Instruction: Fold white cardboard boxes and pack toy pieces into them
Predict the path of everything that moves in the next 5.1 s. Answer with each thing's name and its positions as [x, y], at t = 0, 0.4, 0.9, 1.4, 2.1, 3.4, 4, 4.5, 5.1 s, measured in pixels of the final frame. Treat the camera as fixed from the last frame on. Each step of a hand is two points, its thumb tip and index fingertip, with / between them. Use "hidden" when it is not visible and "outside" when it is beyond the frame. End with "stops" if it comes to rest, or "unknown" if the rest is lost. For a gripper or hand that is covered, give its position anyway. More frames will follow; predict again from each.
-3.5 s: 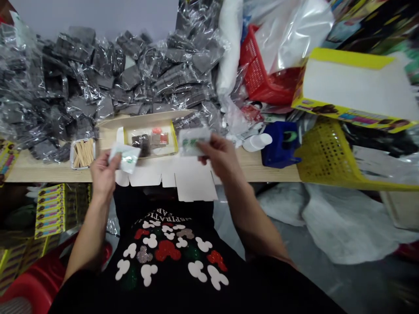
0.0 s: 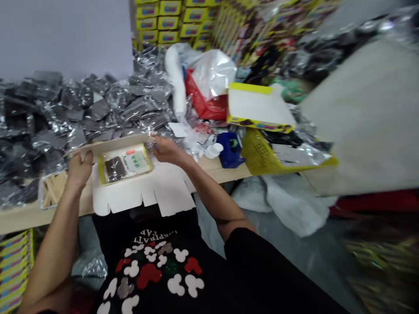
small round white lid: [217, 148] [212, 148] [214, 152] [216, 151] [218, 151] [214, 151] [217, 147] [215, 139] [139, 172]
left hand: [96, 150]/[94, 156] [95, 177]/[79, 170] [168, 182]/[177, 180] [199, 173]/[207, 161] [208, 171]/[211, 153] [213, 161]/[207, 155] [216, 158]/[212, 151] [215, 170]/[216, 155] [85, 180]/[72, 171]
right hand: [155, 148]/[149, 141] [211, 155]/[212, 144] [209, 158]/[209, 148] [214, 156]/[208, 149] [212, 155]/[207, 151] [209, 154]/[209, 149] [215, 150]/[210, 146] [207, 148]/[204, 136] [153, 155]/[156, 153]

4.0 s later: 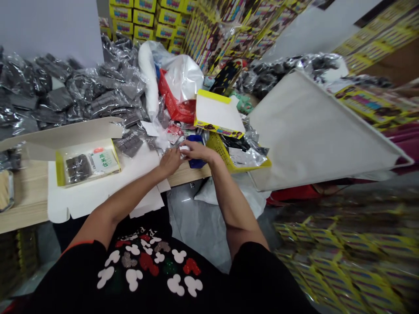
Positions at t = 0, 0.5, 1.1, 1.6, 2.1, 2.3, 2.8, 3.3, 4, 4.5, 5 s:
yellow printed cardboard box: [86, 160] [86, 160] [86, 160] [93, 164] [93, 160] [97, 172] [88, 163] [88, 162] [88, 165] [90, 162] [106, 158]
small round white lid: [184, 149] [181, 141] [105, 173] [105, 173] [105, 173] hidden hidden hidden hidden hidden hidden
left hand: [184, 159]/[181, 152] [182, 170]/[183, 156] [27, 184]/[6, 173] [57, 160]/[55, 149] [58, 147]/[60, 146] [79, 194]/[73, 168] [64, 163]/[57, 163] [66, 160]/[57, 160] [47, 163]/[47, 164] [57, 162]/[63, 165] [107, 160]/[113, 152]
right hand: [183, 152]/[179, 148] [174, 150]/[172, 138] [121, 155]/[125, 153] [116, 153]/[111, 146] unknown

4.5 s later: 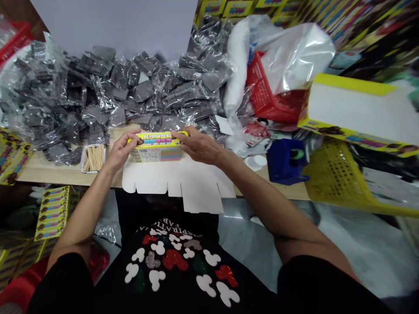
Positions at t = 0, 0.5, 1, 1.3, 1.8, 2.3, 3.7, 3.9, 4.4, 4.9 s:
yellow printed cardboard box: [159, 145] [175, 144] [178, 144] [175, 144] [171, 146] [171, 146] [181, 148] [176, 151] [177, 149] [183, 152]
left hand: [140, 140]/[140, 143] [177, 145]/[183, 139] [180, 145]/[184, 139] [183, 147]/[185, 141] [180, 153]/[186, 149] [188, 148]/[186, 147] [166, 160]/[165, 142] [154, 161]/[155, 153] [153, 161]/[162, 155] [168, 159]/[165, 155]
right hand: [181, 146]/[171, 135] [280, 143]/[269, 135] [309, 163]/[311, 163] [300, 179]/[309, 179] [184, 150]/[192, 129] [185, 149]/[199, 132] [280, 180]/[277, 180] [206, 174]/[200, 167] [162, 157]/[175, 137] [164, 167]/[184, 145]

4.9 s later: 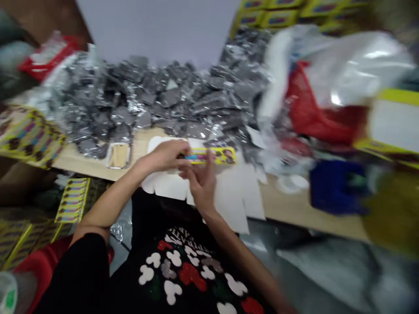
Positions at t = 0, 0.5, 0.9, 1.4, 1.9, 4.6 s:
yellow printed cardboard box: [206, 156] [101, 93] outside hidden hidden hidden
white cardboard box blank with yellow print: [183, 181] [183, 181] [183, 181] [194, 170] [198, 170] [172, 148]
left hand: [189, 162]/[187, 158] [90, 123]/[84, 111] [17, 118]/[3, 126] [148, 165]/[143, 164] unknown
right hand: [185, 169]/[208, 149] [221, 186]/[235, 172] [217, 184]/[219, 174] [197, 173]/[187, 165] [212, 151]/[207, 142] [209, 184]/[205, 181]

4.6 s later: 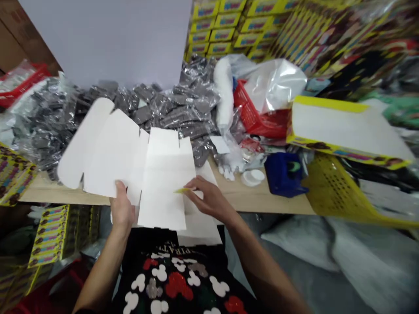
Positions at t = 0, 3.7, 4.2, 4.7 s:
white cardboard box blank with yellow print: [144, 170] [163, 175] stops
left hand: [115, 176]/[118, 176] [119, 167]/[124, 157] [131, 168]/[132, 163] [134, 168]/[135, 159]
right hand: [187, 196]/[184, 193] [190, 188]/[189, 169] [184, 181]/[182, 182] [185, 179]/[189, 186]

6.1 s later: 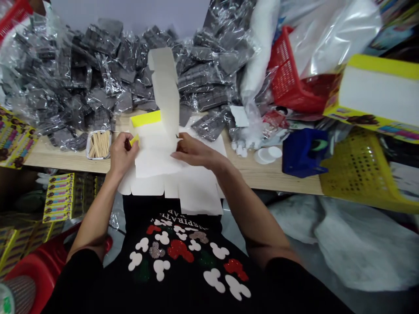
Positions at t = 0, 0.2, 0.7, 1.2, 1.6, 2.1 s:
white cardboard box blank with yellow print: [158, 140] [158, 137] [164, 136] [158, 136] [176, 121] [198, 102]
left hand: [136, 142]/[132, 142] [137, 150]/[136, 136] [145, 156]/[142, 166] [146, 153]/[130, 148] [160, 156]/[151, 152] [167, 156]/[152, 139]

